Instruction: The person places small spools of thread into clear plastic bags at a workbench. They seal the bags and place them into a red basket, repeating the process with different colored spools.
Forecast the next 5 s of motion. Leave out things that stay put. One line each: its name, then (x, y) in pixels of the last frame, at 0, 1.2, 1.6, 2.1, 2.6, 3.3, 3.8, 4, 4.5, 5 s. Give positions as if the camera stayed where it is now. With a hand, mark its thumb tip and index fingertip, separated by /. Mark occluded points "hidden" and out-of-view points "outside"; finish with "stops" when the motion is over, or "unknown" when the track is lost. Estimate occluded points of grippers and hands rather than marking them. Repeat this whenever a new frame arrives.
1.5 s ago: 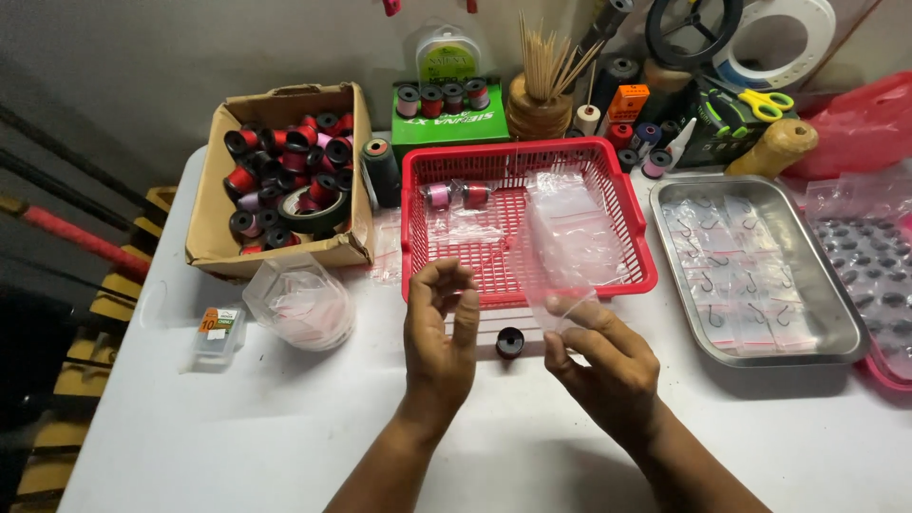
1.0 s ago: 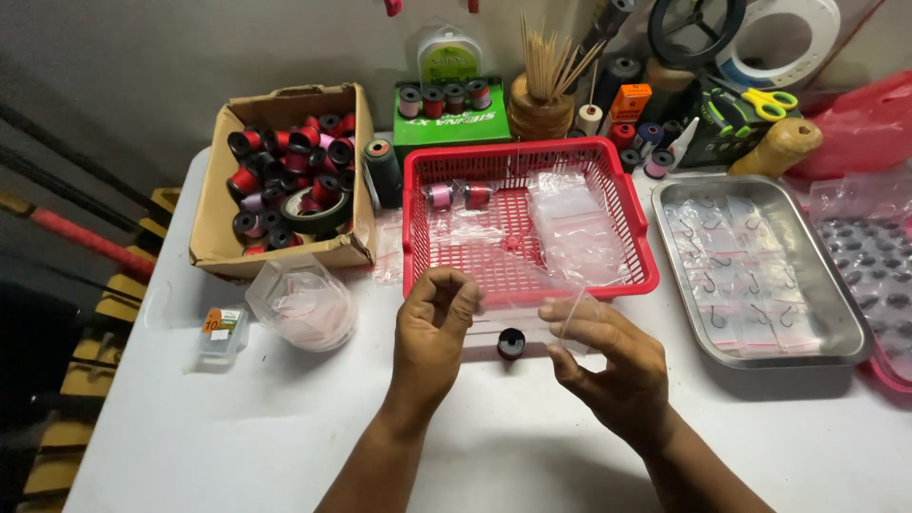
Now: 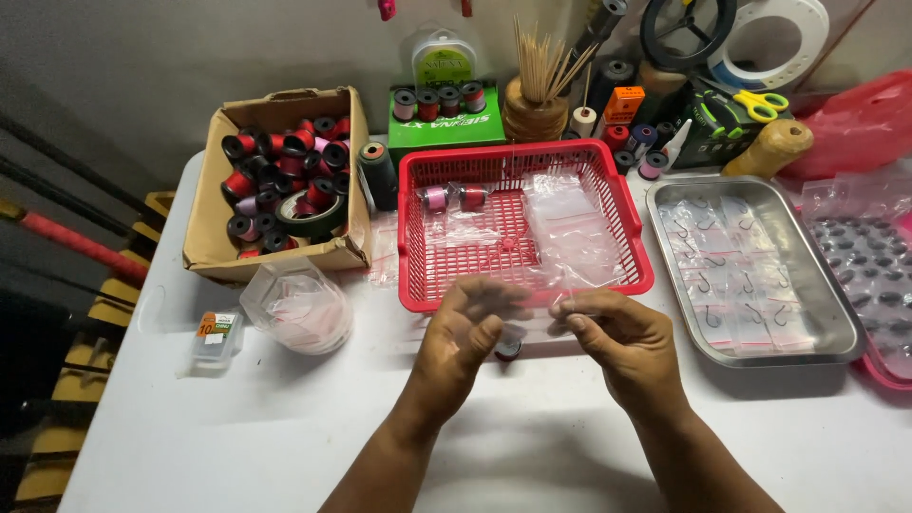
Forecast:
clear plastic zip bag: (527, 302) (522, 316) (529, 316) (528, 319) (525, 323) (536, 281) (556, 262) (557, 256) (566, 276) (575, 297)
left hand: (502, 316)/(503, 286) (520, 313)/(514, 321) (521, 313)/(521, 327) (514, 311)/(514, 323) (507, 311)/(506, 332) (475, 290)/(479, 279) unknown
right hand: (566, 318)/(562, 304) (558, 314)/(550, 300) (571, 318)/(568, 311) (579, 311)/(581, 300) (567, 333)/(566, 331) (594, 299)/(584, 303) (600, 281)/(581, 273) (598, 285)/(580, 279) (598, 307)/(564, 303) (596, 314)/(556, 302)

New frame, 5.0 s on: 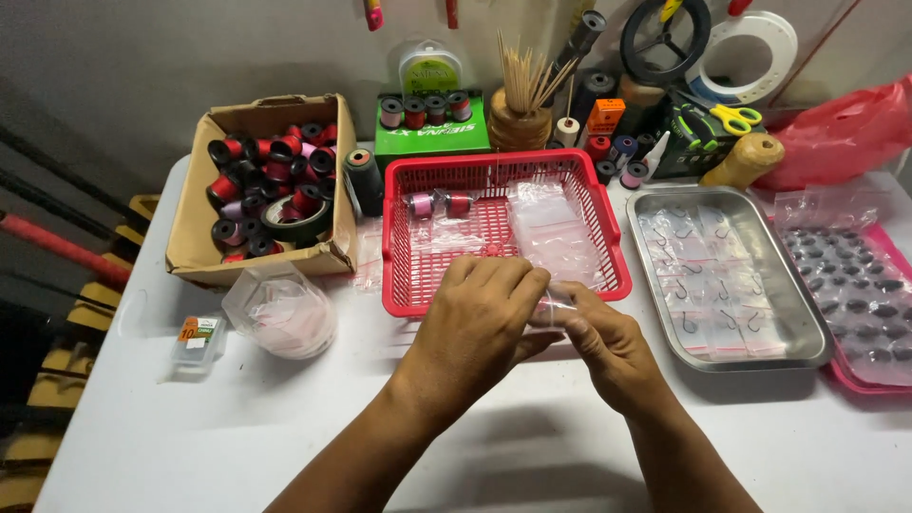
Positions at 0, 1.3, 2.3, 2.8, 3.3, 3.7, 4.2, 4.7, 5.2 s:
clear plastic zip bag: (553, 305) (428, 340) (470, 394) (476, 395) (476, 391) (473, 393) (489, 402) (499, 367) (508, 346)
dark red thread spool: hidden (484, 331) (531, 311) (507, 342) (501, 340) (494, 340) (506, 361) (511, 355) (502, 365)
left hand: (555, 333)/(538, 282) (407, 281)/(476, 310) (473, 327)/(524, 367) (483, 326)/(531, 374) (475, 317)/(531, 366) (468, 309)/(537, 350) (464, 308)/(541, 365) (486, 337)/(525, 338) (508, 361)/(512, 349)
right hand: (572, 321)/(535, 309) (491, 352)/(470, 325) (544, 322)/(546, 284) (517, 351)/(518, 337) (514, 340)/(511, 335) (498, 358)/(501, 336) (526, 342)/(522, 350) (547, 327)/(544, 339) (540, 324)/(532, 333)

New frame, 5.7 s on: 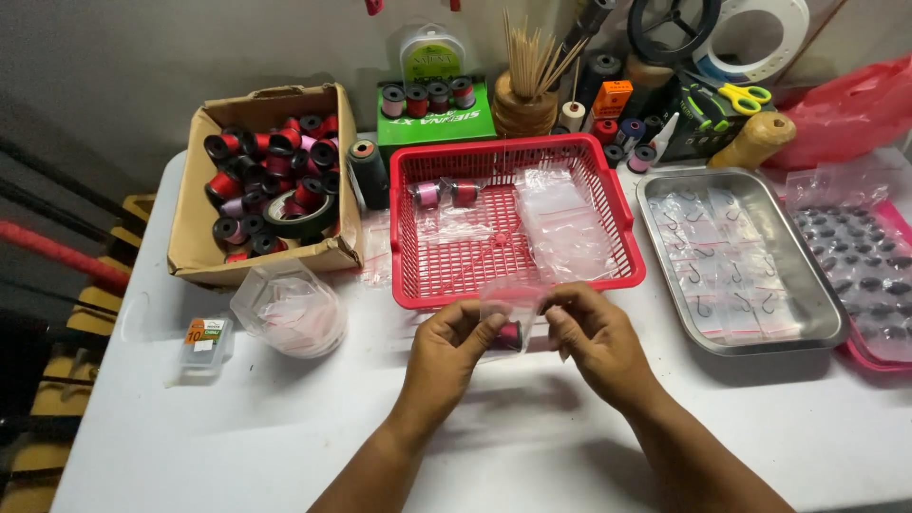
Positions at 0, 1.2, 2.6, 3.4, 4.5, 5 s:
dark red thread spool: (506, 335) (509, 328) (522, 325) (512, 318) (507, 338) (507, 335)
left hand: (508, 317)/(511, 307) (489, 314)/(497, 308) (492, 322)/(505, 311) (490, 313)/(501, 306) (494, 322)/(508, 314) (496, 322)/(507, 316)
right hand: (552, 312)/(541, 297) (547, 312)/(541, 315) (543, 303)/(525, 307) (543, 307)/(522, 308) (541, 318)/(519, 315) (539, 324)/(529, 313)

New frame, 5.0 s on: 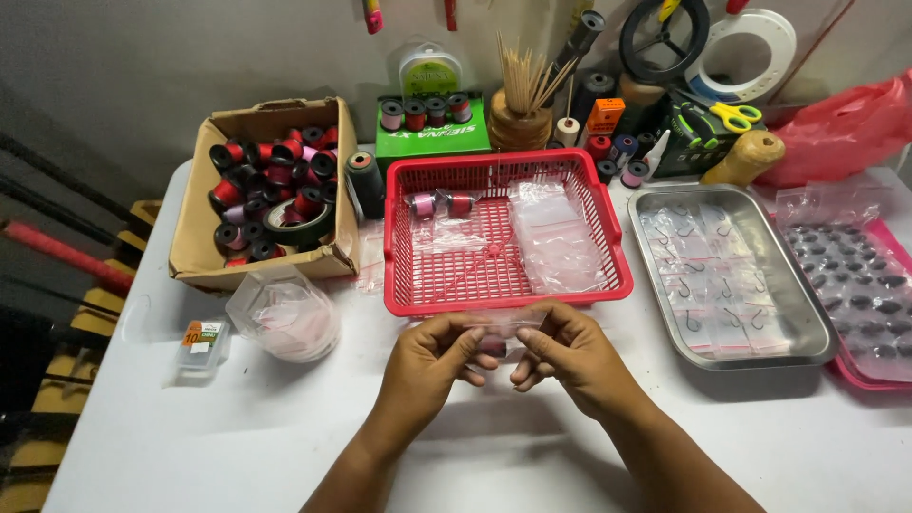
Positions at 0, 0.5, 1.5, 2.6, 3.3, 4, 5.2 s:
clear plastic zip bag: (497, 335) (498, 341) (507, 339) (505, 341) (511, 331) (514, 346) (511, 376)
dark red thread spool: (492, 345) (496, 348) (505, 349) (497, 351) (505, 352) (514, 353) (504, 385)
left hand: (480, 331)/(491, 326) (487, 337)/(496, 329) (492, 341)/(497, 339) (487, 342)/(492, 344) (524, 374)/(528, 349) (500, 348)/(497, 346) (514, 362)/(515, 362)
right hand: (524, 335)/(515, 324) (528, 327)/(530, 326) (536, 331)/(534, 333) (537, 335)/(538, 336) (516, 347)/(505, 312) (525, 352)/(528, 345) (522, 371)/(531, 376)

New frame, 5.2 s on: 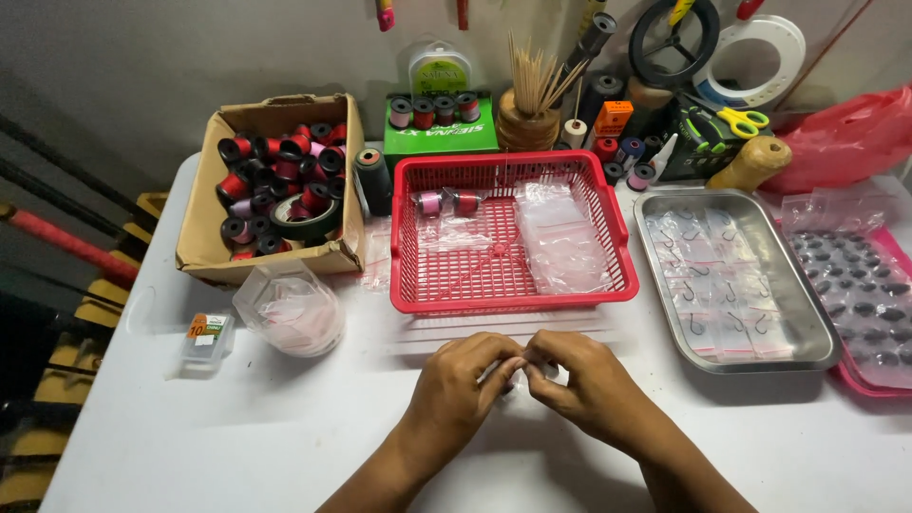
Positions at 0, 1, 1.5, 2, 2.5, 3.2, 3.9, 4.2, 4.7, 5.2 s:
clear plastic zip bag: (516, 376) (511, 376) (513, 382) (511, 383) (513, 385) (504, 381) (514, 369) (504, 354) (505, 364) (508, 365)
dark red thread spool: (509, 385) (505, 386) (495, 391) (494, 393) (496, 392) (488, 385) (516, 391) (501, 373) (502, 380) (508, 377)
left hand: (520, 361)/(521, 362) (523, 364)/(519, 365) (513, 373)/(505, 379) (514, 375)/(506, 381) (509, 373)/(506, 377) (499, 360)/(492, 365) (522, 357)/(515, 354) (506, 343)/(503, 341) (517, 353)/(508, 354) (525, 360)/(517, 362)
right hand: (527, 372)/(535, 376) (528, 376)/(542, 385) (529, 400)/(551, 402) (522, 398)/(545, 405) (515, 394)/(543, 405) (525, 393)/(553, 402) (531, 349)/(530, 347) (541, 345)/(545, 338) (535, 350)/(537, 349) (531, 354)/(534, 353)

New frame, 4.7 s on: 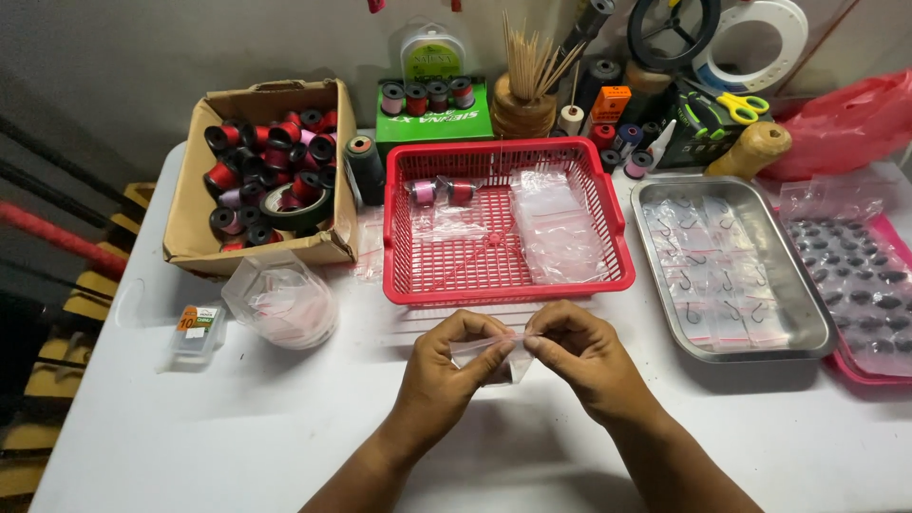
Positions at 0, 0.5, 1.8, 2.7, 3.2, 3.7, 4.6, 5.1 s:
clear plastic zip bag: (500, 356) (503, 357) (518, 367) (502, 313) (544, 361) (541, 335) (538, 233) (483, 182)
dark red thread spool: (497, 372) (503, 369) (503, 374) (495, 316) (513, 341) (532, 368) (525, 237) (484, 177)
left hand: (512, 345)/(503, 346) (520, 352)/(512, 354) (510, 369)/(509, 370) (487, 332)/(493, 311) (535, 390)/(535, 350) (525, 361)/(515, 350) (488, 417)/(482, 377) (479, 405)/(486, 372)
right hand: (530, 341)/(532, 340) (526, 346)/(529, 345) (543, 363)/(541, 357) (489, 384)/(511, 309) (509, 366)/(500, 308) (561, 336)/(513, 315) (541, 233)/(536, 228) (500, 197)/(498, 193)

